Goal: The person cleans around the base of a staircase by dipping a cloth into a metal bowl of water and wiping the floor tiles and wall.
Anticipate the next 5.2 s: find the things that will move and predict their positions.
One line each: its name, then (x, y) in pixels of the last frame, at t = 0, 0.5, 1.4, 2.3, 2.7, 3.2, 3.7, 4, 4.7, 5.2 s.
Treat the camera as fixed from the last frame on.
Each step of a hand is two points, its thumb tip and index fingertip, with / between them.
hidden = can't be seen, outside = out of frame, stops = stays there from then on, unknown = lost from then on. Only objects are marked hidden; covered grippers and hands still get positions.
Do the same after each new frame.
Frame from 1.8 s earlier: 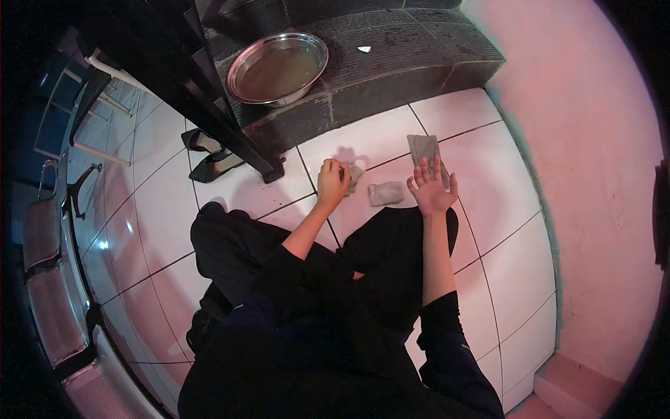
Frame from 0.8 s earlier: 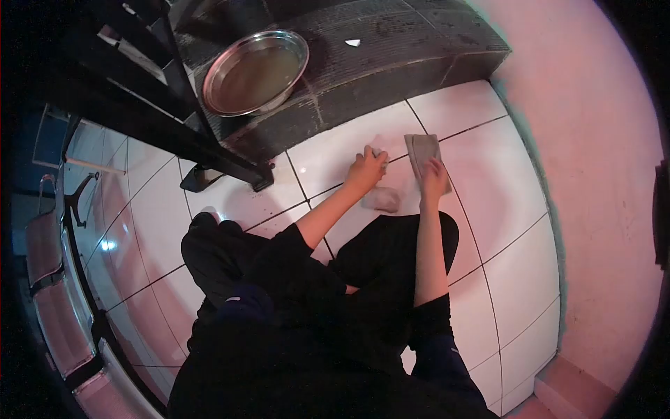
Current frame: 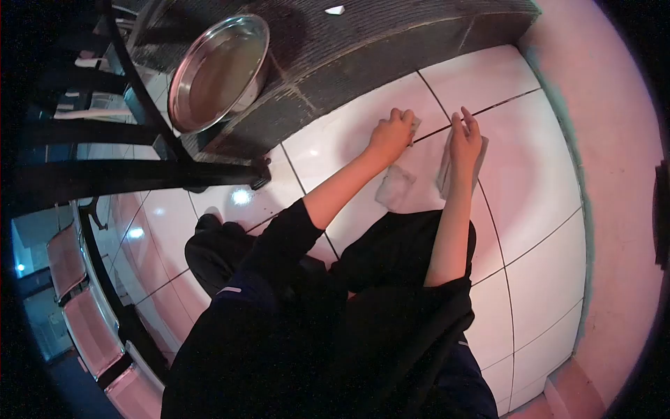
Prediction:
crumpled pale green cloth: (411, 126) (406, 134) (439, 127) (429, 108) (419, 108) (418, 110) (405, 131) (409, 130) (414, 121) (419, 114)
left hand: (410, 132)/(403, 115) (405, 145)/(402, 127) (436, 138)/(437, 121) (430, 118)/(426, 102) (420, 113)/(414, 98) (416, 122)/(414, 106) (411, 140)/(403, 121) (414, 146)/(408, 127) (419, 137)/(417, 116) (421, 131)/(422, 110)
right hand: (454, 112)/(464, 108) (519, 127)/(516, 122) (515, 122)/(511, 118) (509, 120)/(503, 118) (514, 148)/(514, 153) (505, 141)/(506, 141) (502, 140)/(503, 139) (502, 138)/(504, 137) (499, 143)/(505, 145) (496, 141)/(503, 144)

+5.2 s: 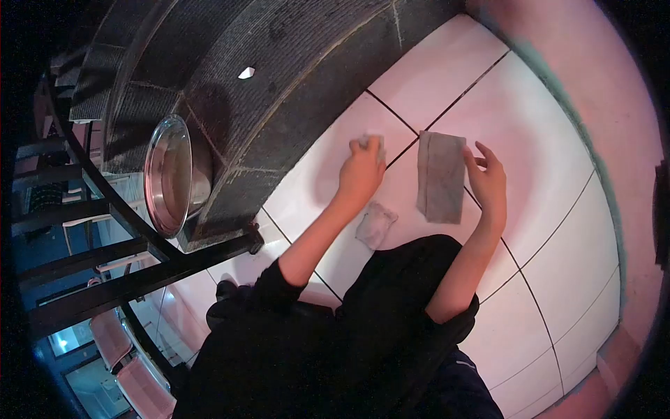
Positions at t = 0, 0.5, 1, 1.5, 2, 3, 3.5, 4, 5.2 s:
crumpled pale green cloth: (374, 144) (379, 115) (385, 102) (380, 136) (361, 179) (354, 130) (359, 156) (352, 202) (372, 152)
left hand: (381, 160)/(374, 138) (386, 125)/(377, 107) (394, 113)/(384, 94) (389, 149)/(378, 130) (368, 192)/(357, 176) (359, 139)/(349, 123) (363, 167)/(353, 151) (354, 219)/(344, 201) (374, 165)/(365, 144)
right hand: (464, 146)/(477, 142) (459, 136)/(474, 133) (471, 141)/(481, 139) (465, 141)/(477, 138) (461, 142)/(474, 138) (446, 138)/(460, 131) (455, 140)/(468, 136) (458, 143)/(470, 135) (451, 138)/(465, 131)

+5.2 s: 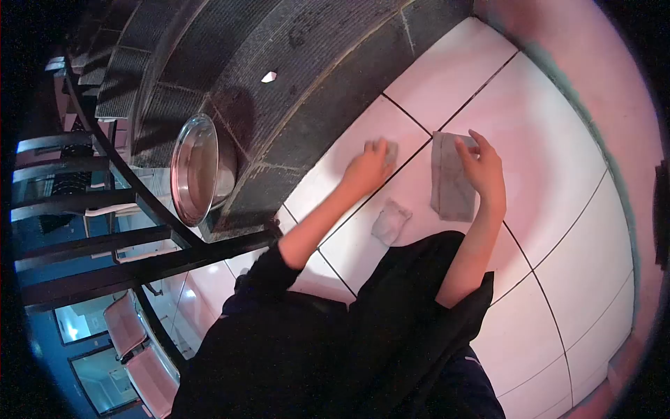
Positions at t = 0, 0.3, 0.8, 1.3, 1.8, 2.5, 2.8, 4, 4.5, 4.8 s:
crumpled pale green cloth: (387, 151) (377, 182) (390, 179) (412, 120) (381, 166) (370, 170) (390, 122) (361, 179) (382, 167) (384, 161)
left hand: (389, 163)/(380, 143) (377, 197)/(369, 182) (390, 193)/(382, 174) (413, 135)/(404, 116) (383, 174)/(372, 160) (373, 179)/(362, 163) (395, 130)/(385, 113) (363, 188)/(353, 172) (379, 179)/(372, 162) (383, 174)/(375, 157)
right hand: (459, 135)/(474, 129) (464, 140)/(478, 134) (461, 142)/(475, 136) (458, 136)/(475, 129) (463, 137)/(477, 133) (461, 138)/(474, 133) (450, 134)/(468, 126) (448, 139)/(464, 131) (441, 131)/(458, 124) (443, 134)/(460, 126)

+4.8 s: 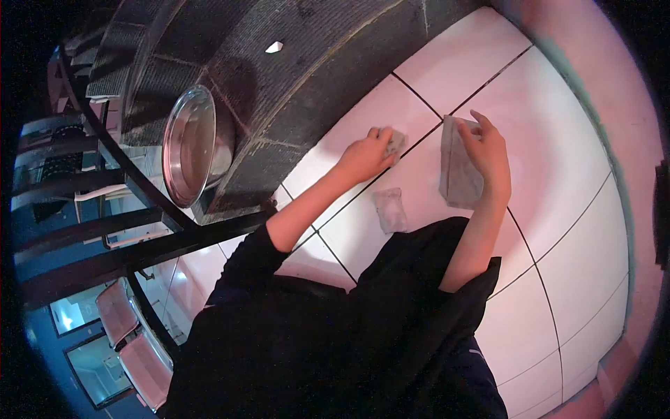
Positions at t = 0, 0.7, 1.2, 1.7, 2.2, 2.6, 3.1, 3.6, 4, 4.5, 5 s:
crumpled pale green cloth: (394, 141) (387, 144) (356, 185) (292, 244) (298, 240) (288, 229) (286, 226) (291, 221) (289, 226) (304, 215) (289, 225)
small whitish cloth: (390, 209) (390, 209) (390, 209) (390, 206) (393, 197) (398, 191) (407, 179) (380, 165) (208, 125) (234, 122) (226, 124)
left hand: (392, 156)/(384, 137) (384, 155)/(378, 136) (358, 192)/(349, 170) (290, 240)/(285, 238) (306, 249)/(286, 230) (298, 239)/(287, 225) (292, 232)/(287, 223) (297, 228)/(287, 220) (298, 232)/(285, 224) (309, 221)/(300, 210) (298, 231)/(288, 220)
right hand: (459, 118)/(476, 112) (456, 117)/(470, 111) (459, 129)/(469, 115) (363, 236)/(363, 223) (358, 248)/(356, 235) (366, 230)/(375, 203) (373, 205)/(380, 193) (341, 197)/(313, 182) (137, 165)/(139, 155) (198, 158)/(197, 136) (178, 153)/(200, 145)

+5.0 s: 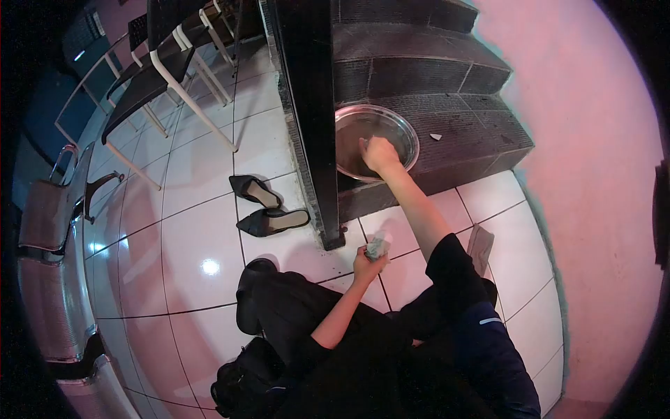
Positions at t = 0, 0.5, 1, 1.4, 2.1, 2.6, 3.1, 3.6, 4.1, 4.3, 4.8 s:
crumpled pale green cloth: (376, 247) (354, 241) (351, 249) (348, 249) (350, 247) (354, 246) (358, 247) (361, 244) (349, 246) (350, 247) (362, 241)
small whitish cloth: (365, 149) (372, 128) (417, 231) (377, 254) (366, 223) (419, 207) (451, 200) (424, 208) (380, 231) (416, 207) (447, 212)
left hand: (388, 253)/(372, 244) (364, 242)/(350, 241) (363, 248)/(353, 248) (358, 249)/(349, 251) (359, 249)/(347, 249) (365, 248)/(352, 247) (369, 249)/(353, 250) (371, 248)/(359, 247) (356, 247)/(347, 248) (359, 248)/(348, 248) (373, 245)/(361, 244)
right hand: (360, 137)/(370, 148) (365, 123)/(377, 120) (410, 228)/(418, 227) (376, 262)/(380, 249) (367, 237)/(368, 219) (415, 219)/(421, 201) (451, 201)/(453, 192) (427, 210)/(431, 195) (392, 240)/(384, 228) (424, 216)/(418, 205) (452, 214)/(456, 203)

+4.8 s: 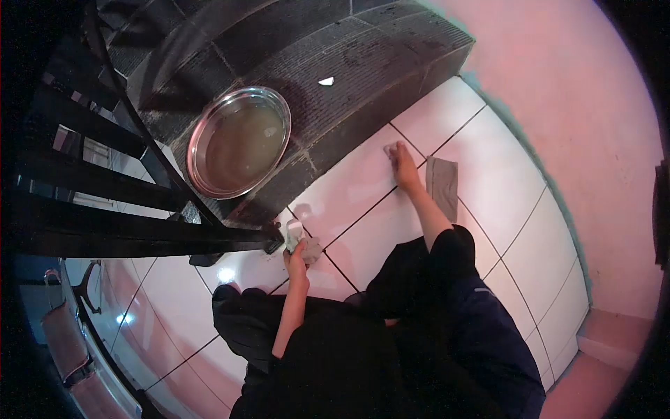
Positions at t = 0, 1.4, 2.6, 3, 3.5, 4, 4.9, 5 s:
crumpled pale green cloth: (293, 236) (293, 239) (292, 238) (296, 231) (289, 236) (293, 232) (282, 250) (283, 250)
small whitish cloth: (392, 152) (395, 163) (413, 157) (362, 182) (352, 166) (364, 152) (380, 170) (393, 170)
left hand: (304, 237)/(296, 237) (299, 238)/(291, 236) (299, 239)/(287, 235) (302, 234)/(292, 230) (296, 238)/(286, 235) (301, 232)/(290, 231) (292, 252)/(277, 251) (291, 252)/(276, 250)
right hand: (394, 156)/(394, 141) (400, 166)/(395, 155) (416, 163)/(411, 151) (367, 192)/(360, 176) (357, 173)/(351, 164) (364, 155)/(361, 144) (384, 179)/(376, 167) (391, 178)/(387, 164)

